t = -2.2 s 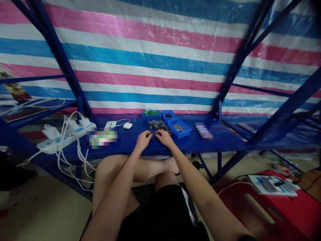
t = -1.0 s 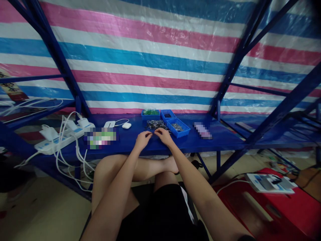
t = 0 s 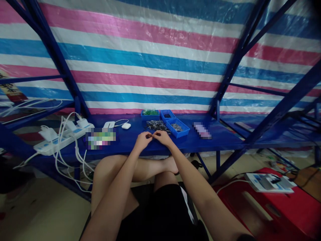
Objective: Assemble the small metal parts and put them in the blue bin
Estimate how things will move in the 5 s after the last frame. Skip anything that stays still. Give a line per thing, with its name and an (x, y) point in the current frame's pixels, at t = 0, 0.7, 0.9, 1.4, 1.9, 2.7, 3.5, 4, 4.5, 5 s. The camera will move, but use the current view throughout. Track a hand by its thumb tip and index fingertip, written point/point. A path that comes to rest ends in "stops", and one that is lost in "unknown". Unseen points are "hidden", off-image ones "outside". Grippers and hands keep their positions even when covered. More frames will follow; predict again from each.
small metal part: (152, 135) (153, 135) (152, 134) (152, 134) (153, 133) (153, 134) (154, 130) (159, 117) hidden hidden
right hand: (154, 135)/(153, 136) (155, 134)/(153, 134) (154, 134)/(153, 134) (154, 136)/(152, 136) (155, 133)/(153, 133) (154, 136)/(153, 136) (156, 131)/(155, 131) (161, 120)/(158, 118) (153, 131)/(152, 128) (153, 128)/(151, 129)

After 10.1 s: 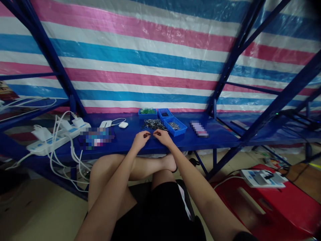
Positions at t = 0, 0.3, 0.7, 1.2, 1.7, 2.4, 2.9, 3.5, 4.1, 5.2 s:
small metal part: (151, 134) (152, 133) (152, 133) (152, 134) (158, 112) hidden hidden hidden hidden hidden
small metal part: hidden hidden hidden hidden hidden (142, 129) (147, 132) (149, 134) stops
left hand: (149, 136)/(151, 134) (150, 134)/(151, 135) (150, 135)/(151, 134) (150, 136)/(150, 136) (150, 137)/(150, 135) (143, 134)/(142, 132) (147, 134)/(147, 134) stops
right hand: (154, 134)/(153, 134) (154, 133)/(153, 135) (154, 135)/(153, 134) (153, 133)/(152, 134) (158, 113)/(158, 112) (144, 131)/(143, 131) (149, 134)/(147, 132) (150, 135)/(149, 135) stops

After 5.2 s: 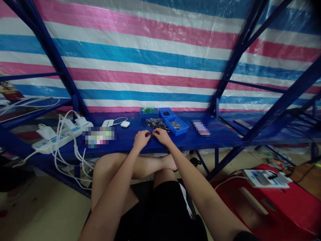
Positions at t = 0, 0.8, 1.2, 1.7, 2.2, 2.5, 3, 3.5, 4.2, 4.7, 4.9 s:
small metal part: (151, 133) (151, 132) (152, 132) (152, 132) (152, 132) (152, 132) (152, 133) (152, 132) (155, 123) hidden hidden
right hand: (154, 133)/(152, 134) (154, 133)/(153, 133) (154, 132)/(152, 133) (154, 133)/(152, 133) (154, 133)/(153, 133) (152, 135)/(151, 135) (153, 132)/(152, 134) (153, 132)/(152, 132) (157, 124)/(156, 125) (155, 125)/(154, 125) (155, 128)/(153, 128)

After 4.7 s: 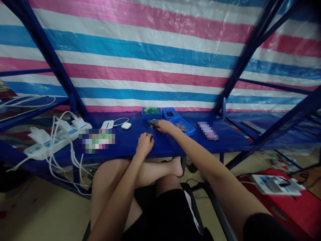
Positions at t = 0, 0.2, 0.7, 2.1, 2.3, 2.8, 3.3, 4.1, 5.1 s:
small metal part: hidden (157, 128) (155, 137) (156, 137) stops
right hand: (158, 127)/(157, 127) (159, 131)/(157, 131) (157, 137)/(155, 136) (158, 137)/(156, 138) (158, 138)/(156, 138) (157, 139)/(155, 138) (158, 139)/(156, 138) (157, 139)/(155, 140) (159, 137)/(157, 138)

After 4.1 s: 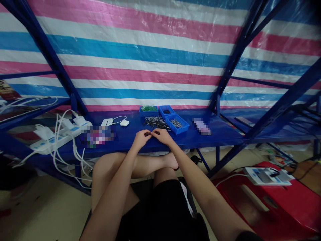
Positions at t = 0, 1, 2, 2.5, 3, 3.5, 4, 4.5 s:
small metal part: (151, 133) (153, 132) (150, 118) hidden hidden hidden hidden hidden
small metal part: hidden hidden hidden (151, 120) (151, 132) stops
right hand: (152, 133)/(151, 134) (155, 131)/(153, 132) (154, 118)/(152, 117) (153, 120)/(152, 120) (154, 131)/(152, 132) stops

